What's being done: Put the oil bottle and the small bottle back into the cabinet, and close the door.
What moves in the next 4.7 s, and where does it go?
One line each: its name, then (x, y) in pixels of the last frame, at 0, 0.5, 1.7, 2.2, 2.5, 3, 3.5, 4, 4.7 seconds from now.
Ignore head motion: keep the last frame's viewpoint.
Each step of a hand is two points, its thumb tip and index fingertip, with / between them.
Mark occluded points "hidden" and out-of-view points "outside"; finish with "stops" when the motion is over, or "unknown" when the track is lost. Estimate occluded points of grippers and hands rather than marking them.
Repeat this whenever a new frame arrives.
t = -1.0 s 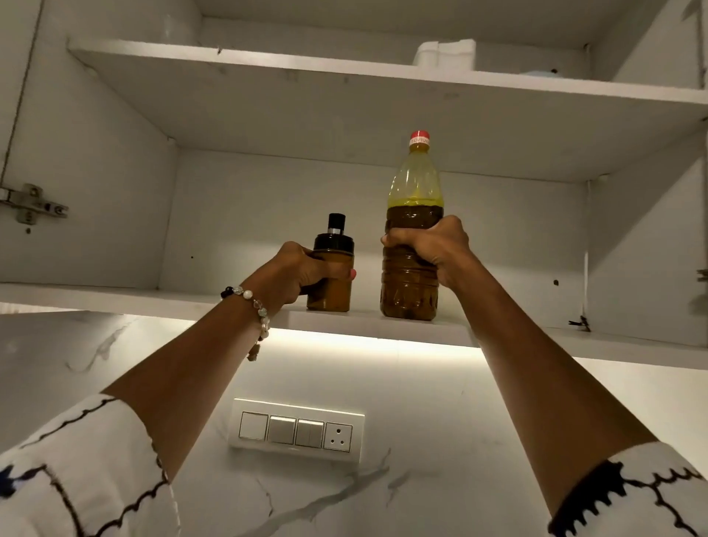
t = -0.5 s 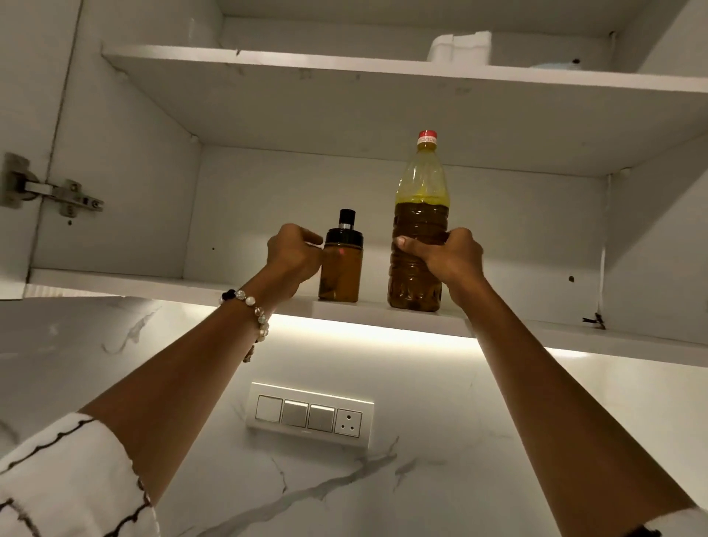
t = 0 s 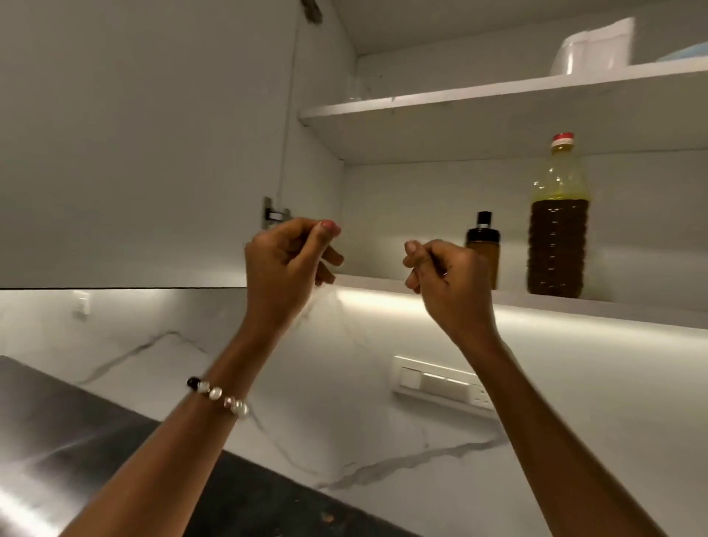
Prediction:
ribbed brown cabinet door: (135, 144) (54, 93) (375, 174) (380, 178) (379, 185) (419, 207) stops
left hand: (327, 223)/(336, 235) (49, 295)/(8, 268) (420, 311)/(409, 290) (421, 315)/(430, 295) (434, 330)/(433, 291) outside unknown
right hand: (412, 240)/(408, 265) (133, 301)/(150, 296) (495, 252)/(516, 251) (510, 286)/(520, 273) (523, 304)/(523, 278) outside unknown

